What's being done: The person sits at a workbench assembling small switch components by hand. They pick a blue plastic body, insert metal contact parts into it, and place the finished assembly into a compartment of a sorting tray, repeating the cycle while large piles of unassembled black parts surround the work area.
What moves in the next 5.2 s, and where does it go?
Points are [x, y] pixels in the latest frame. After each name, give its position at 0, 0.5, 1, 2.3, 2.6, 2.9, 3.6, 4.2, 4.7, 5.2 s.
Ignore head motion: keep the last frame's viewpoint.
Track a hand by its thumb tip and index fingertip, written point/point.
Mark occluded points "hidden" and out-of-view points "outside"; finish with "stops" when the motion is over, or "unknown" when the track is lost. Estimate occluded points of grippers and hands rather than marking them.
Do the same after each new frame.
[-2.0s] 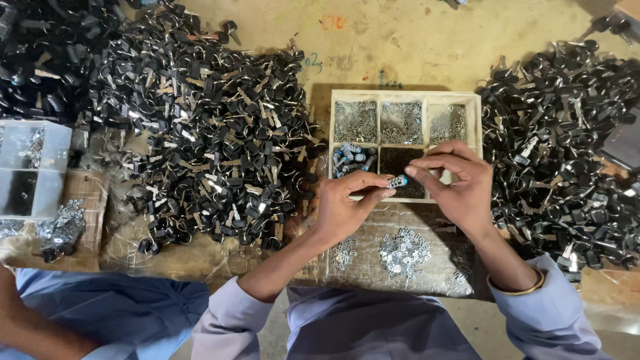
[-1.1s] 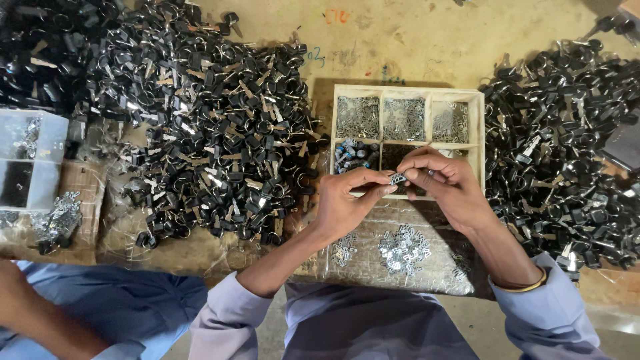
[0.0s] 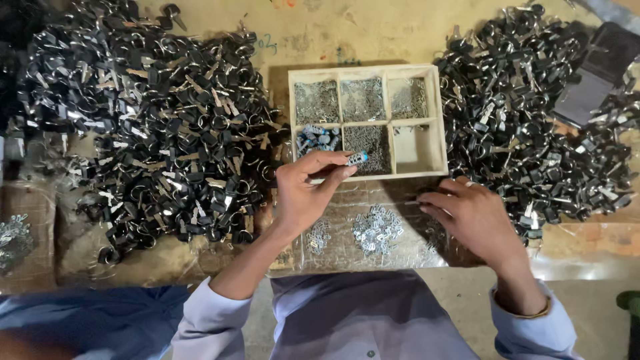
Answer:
small lock cylinder with blue cap: [357, 158] [344, 253] [350, 272] [357, 269] stops
left hand: [348, 170]/[347, 159] [337, 262]/[330, 253] [346, 281]/[341, 267] [354, 277]/[348, 268] [351, 277]/[345, 266] [352, 276]/[347, 265] [358, 278]/[357, 273] [350, 275]/[347, 265] stops
right hand: [426, 209]/[425, 198] [411, 267]/[413, 247] [402, 284]/[402, 278] [399, 281]/[396, 270] [392, 272]/[396, 264] [389, 267]/[387, 257] [373, 279]/[375, 270] outside [620, 70]/[624, 54] [629, 77]/[634, 63]

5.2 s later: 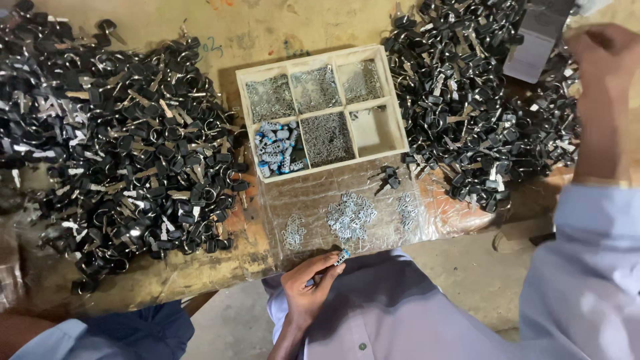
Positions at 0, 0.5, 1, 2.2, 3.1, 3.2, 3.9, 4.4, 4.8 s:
left hand: [340, 266]/[334, 255] [341, 267]/[335, 258] [342, 267]/[335, 258] [342, 267]/[340, 257] [341, 267]/[333, 258] [342, 266]/[334, 257] [350, 272]/[344, 264] [339, 268]/[330, 260] [340, 268]/[332, 259]
right hand: [568, 31]/[570, 17] [389, 252]/[392, 240] [384, 260]/[386, 237] [361, 266]/[362, 241] [380, 260]/[372, 250] [374, 255]/[368, 248] [375, 256]/[370, 246] [390, 258]/[401, 220] [383, 270]/[378, 261]

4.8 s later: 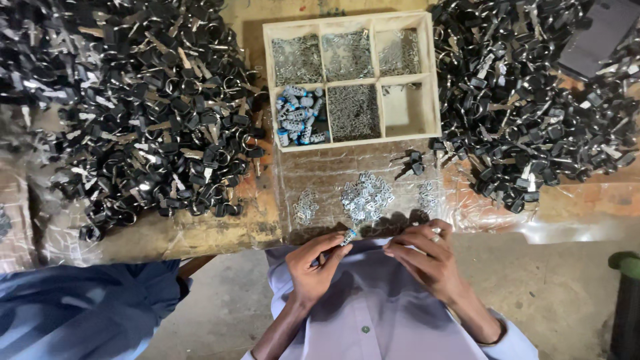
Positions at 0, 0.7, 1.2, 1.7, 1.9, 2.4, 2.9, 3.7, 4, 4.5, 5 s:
small lock cylinder with blue cap: [348, 237] [354, 238] [350, 236] [351, 234] [352, 234] [349, 242] [346, 249] [350, 261] [354, 260] [349, 252] [369, 272]
black-headed keys on a ring: [411, 163] [411, 163] [411, 163] [411, 163] [411, 163] [411, 163] [434, 197] [365, 262] [368, 261] [368, 254] hidden
left hand: [346, 248]/[340, 238] [347, 248]/[347, 243] [347, 246]/[340, 236] [348, 244]/[342, 233] [346, 246]/[341, 235] [357, 265]/[361, 257] [342, 259]/[341, 246] [349, 266]/[336, 256] [353, 260]/[331, 255] [346, 254]/[322, 257] [364, 274]/[338, 265]
right hand: [390, 256]/[387, 246] [363, 256]/[362, 244] [390, 256]/[388, 245] [365, 244]/[361, 237] [362, 247]/[367, 237] [362, 275]/[371, 256] [428, 212]/[439, 205] [364, 264]/[365, 261] [365, 265]/[366, 260] [379, 259]/[378, 254] [391, 278]/[384, 277]

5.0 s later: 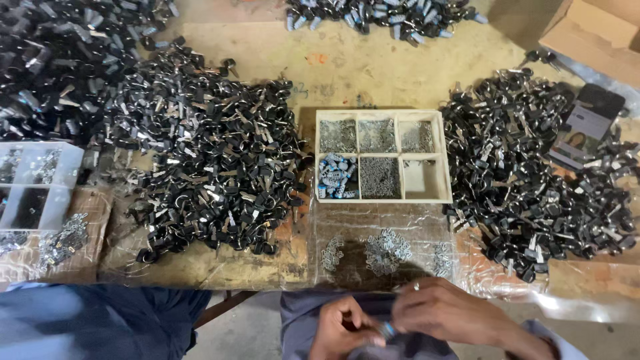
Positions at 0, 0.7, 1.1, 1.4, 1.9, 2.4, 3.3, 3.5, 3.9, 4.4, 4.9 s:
small lock cylinder with blue cap: hidden hidden hidden hidden [351, 177] [365, 179] [371, 182] stops
left hand: [380, 334]/[355, 321] [370, 318]/[365, 310] [350, 202]/[346, 193] [345, 195]/[334, 194] [352, 185]/[345, 177] [368, 187]/[370, 171] [367, 190]/[370, 174] stops
right hand: [407, 334]/[401, 332] [492, 229]/[493, 219] [490, 246]/[505, 236] [499, 249]/[513, 249] [509, 227]/[530, 239] [425, 230]/[429, 216] [438, 219]/[443, 211] [473, 274]/[469, 266] [437, 211]/[436, 198] [393, 184]/[391, 175] [386, 185]/[384, 177]

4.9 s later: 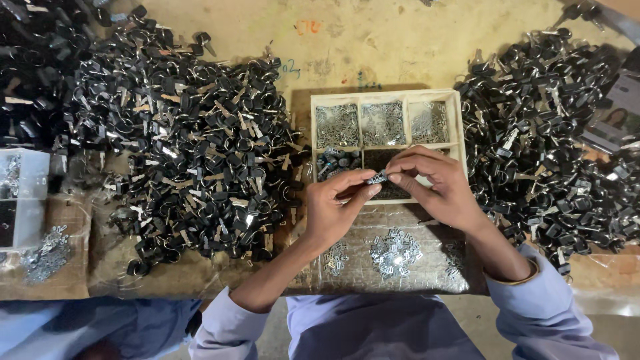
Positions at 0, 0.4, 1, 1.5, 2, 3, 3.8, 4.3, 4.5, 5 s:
right hand: [394, 180]/[391, 172] [393, 181]/[387, 172] [388, 180]/[382, 173] [390, 182]/[384, 175] [397, 173]/[393, 160] [389, 183]/[382, 176] [395, 189]/[385, 184] [394, 189]/[386, 181] [395, 179]/[388, 171] [393, 187]/[384, 177]

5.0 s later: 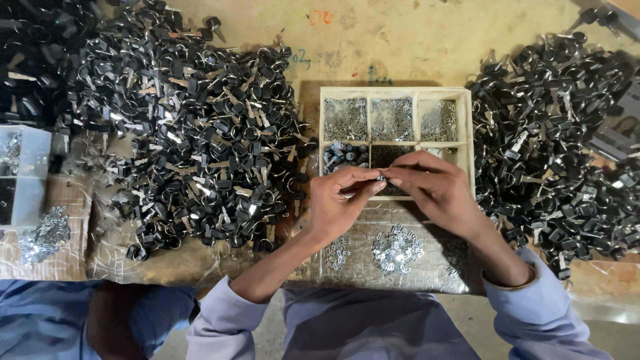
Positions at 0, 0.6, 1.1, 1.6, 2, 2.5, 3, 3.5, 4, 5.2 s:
small lock cylinder with blue cap: [383, 178] [388, 175] [384, 178] [387, 174] [386, 174] [382, 175] [384, 173] [365, 240] [357, 287] [364, 279]
left hand: [379, 185]/[377, 173] [380, 183]/[376, 174] [379, 184]/[377, 175] [379, 182]/[377, 174] [377, 183]/[376, 174] [376, 182]/[375, 175] [377, 181]/[376, 173] [354, 248]/[350, 236] [351, 295]/[349, 279] [358, 289]/[356, 277]
right hand: [399, 184]/[390, 173] [404, 167]/[406, 160] [392, 177]/[389, 169] [403, 163]/[412, 157] [401, 166]/[400, 164] [398, 178]/[392, 167] [447, 219]/[446, 205] [413, 285]/[427, 275] [409, 297]/[414, 284] [375, 285]/[383, 274]

